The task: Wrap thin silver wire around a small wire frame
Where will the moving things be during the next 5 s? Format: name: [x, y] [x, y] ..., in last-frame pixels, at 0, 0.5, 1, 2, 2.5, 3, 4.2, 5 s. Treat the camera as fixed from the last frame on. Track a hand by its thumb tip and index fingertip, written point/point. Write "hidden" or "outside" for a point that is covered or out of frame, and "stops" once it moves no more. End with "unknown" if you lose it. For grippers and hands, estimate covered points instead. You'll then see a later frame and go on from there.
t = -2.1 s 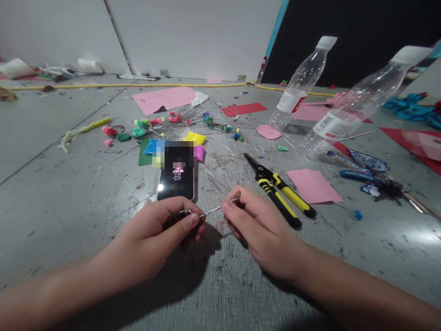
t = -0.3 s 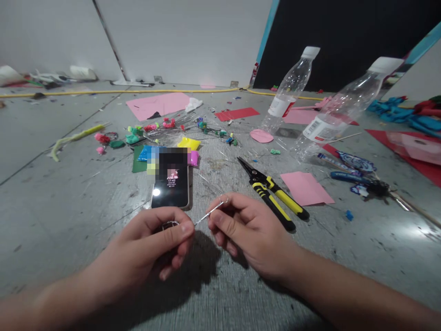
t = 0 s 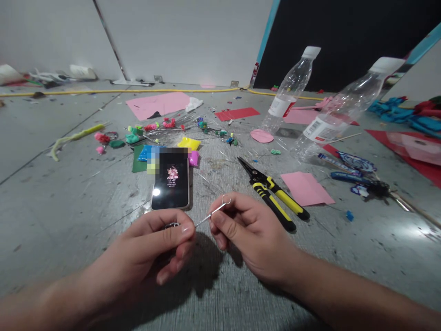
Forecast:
racket-shaped silver wire frame: [194, 226] [192, 221] [195, 232] [199, 226] [198, 230] [199, 238] [154, 199] [145, 209]
black and yellow pliers: [267, 188] [267, 188] [267, 188] [267, 188] [267, 188] [267, 188] [242, 182] [228, 202]
left hand: [202, 226]/[187, 250] [201, 227]/[188, 245] [196, 233]/[194, 249] [200, 230]/[203, 240] [199, 233]/[199, 250] [206, 237]/[197, 259] [166, 198]/[169, 205] [158, 200]/[167, 211]
right hand: [204, 211]/[213, 219] [208, 210]/[210, 213] [216, 221]/[221, 224] [201, 230]/[207, 227] [205, 230]/[212, 228] [211, 239]/[219, 233] [251, 198]/[236, 183] [246, 206]/[229, 186]

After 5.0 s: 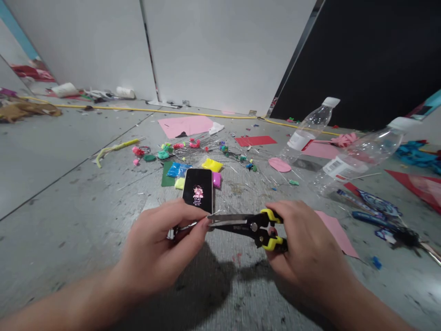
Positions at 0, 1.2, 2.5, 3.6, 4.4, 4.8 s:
racket-shaped silver wire frame: [193, 224] [195, 215] [198, 211] [202, 221] [193, 217] [192, 216]
black and yellow pliers: [260, 228] [248, 233] [257, 223] [266, 211] [241, 219] [244, 218]
left hand: [204, 218]/[210, 229] [203, 214]/[204, 227] [207, 208]/[203, 220] [215, 209]/[207, 214] [208, 205]/[197, 209] [208, 203]/[198, 207]
right hand: [276, 235]/[263, 213] [262, 247]/[252, 238] [266, 228]/[265, 223] [251, 225]/[261, 242] [252, 238]/[248, 241] [257, 235]/[254, 240]

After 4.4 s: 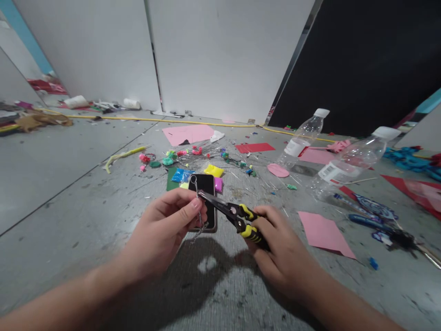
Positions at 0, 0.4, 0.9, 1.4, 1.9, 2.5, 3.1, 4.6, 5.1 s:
black and yellow pliers: [241, 219] [244, 218] [246, 218] [247, 220] [256, 211] [245, 231] [240, 228] [242, 233] [258, 205]
left hand: [213, 202]/[202, 208] [212, 202]/[203, 206] [211, 203]/[203, 208] [218, 205]/[207, 211] [212, 203]/[204, 208] [202, 200]/[199, 205] [204, 201]/[200, 202] [206, 203]/[196, 207] [211, 212]/[204, 207]
right hand: [252, 237]/[249, 240] [257, 234]/[255, 239] [259, 233]/[256, 239] [265, 233]/[255, 221] [258, 220]/[264, 223] [255, 242]/[265, 260] [243, 242]/[245, 251] [237, 242]/[247, 253] [258, 213]/[261, 206]

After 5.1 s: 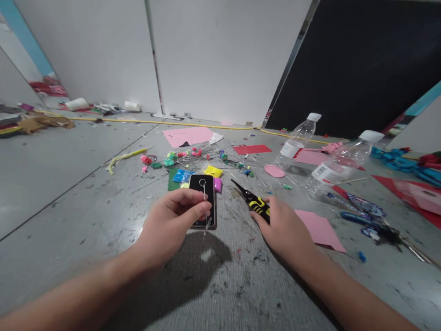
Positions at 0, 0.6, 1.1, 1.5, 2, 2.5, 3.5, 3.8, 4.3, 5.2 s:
racket-shaped silver wire frame: [206, 210] [231, 239] [230, 226] [222, 219] [223, 225] [224, 225] [226, 227] [226, 229] [226, 237] [232, 246]
black and yellow pliers: [256, 204] [262, 211] stops
left hand: [212, 208]/[206, 204] [241, 251]/[233, 249] [234, 240]/[229, 227] [227, 227]/[223, 223] [229, 228]/[221, 235] [231, 231]/[223, 235] [230, 234]/[225, 236] [229, 232]/[223, 239] [230, 244]/[232, 244] [239, 265]/[236, 250]
right hand: [256, 211]/[259, 205] [236, 237]/[231, 228] [249, 214]/[248, 224] [250, 218]/[245, 228] [258, 219]/[254, 231] [254, 222]/[251, 235] [235, 235]/[240, 241] [235, 240]/[243, 243] [239, 257]/[240, 258] [241, 259]/[250, 269]

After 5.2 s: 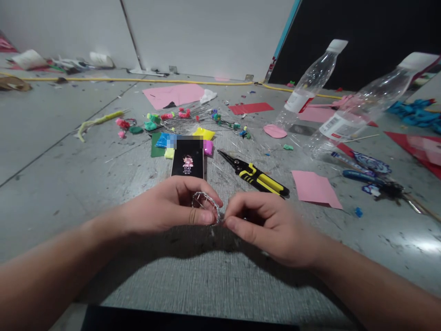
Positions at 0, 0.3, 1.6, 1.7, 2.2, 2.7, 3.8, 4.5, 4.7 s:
racket-shaped silver wire frame: [212, 210] [214, 208] [216, 200] [217, 201] [214, 204] [213, 206] [211, 195] [208, 195] [213, 194]
left hand: [219, 229]/[217, 213] [206, 211]/[198, 220] [225, 210]/[214, 188] [227, 212]/[220, 196] [223, 213]/[219, 211] [225, 215]/[216, 211] [219, 204]/[212, 198] [222, 203]/[213, 198] [222, 201]/[210, 200]
right hand: [222, 222]/[231, 231] [229, 214]/[233, 229] [222, 216]/[236, 218] [222, 217]/[237, 220] [220, 220]/[231, 224] [217, 220]/[227, 221] [219, 206]/[228, 210] [213, 214]/[223, 215] [213, 216]/[225, 217]

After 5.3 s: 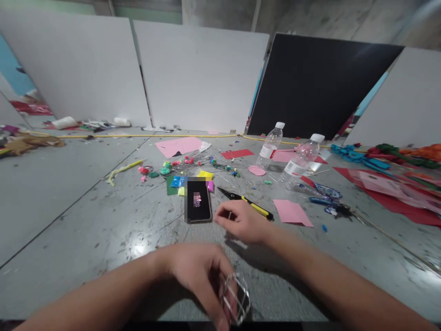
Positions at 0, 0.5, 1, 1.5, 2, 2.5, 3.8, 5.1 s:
racket-shaped silver wire frame: [234, 298] [208, 272] [170, 235] [206, 246] [209, 245] [211, 221] [215, 211] [227, 245]
thin silver wire strand: hidden hidden hidden hidden [225, 191] [227, 189] [223, 197] [220, 198]
left hand: outside/[231, 311] outside [173, 226]/[201, 200] [216, 242]/[217, 223] [218, 253]/[221, 220] [221, 221]/[213, 206] [218, 208]/[212, 209] [222, 217]/[220, 211]
right hand: [211, 221]/[217, 226] [156, 235]/[157, 232] unknown

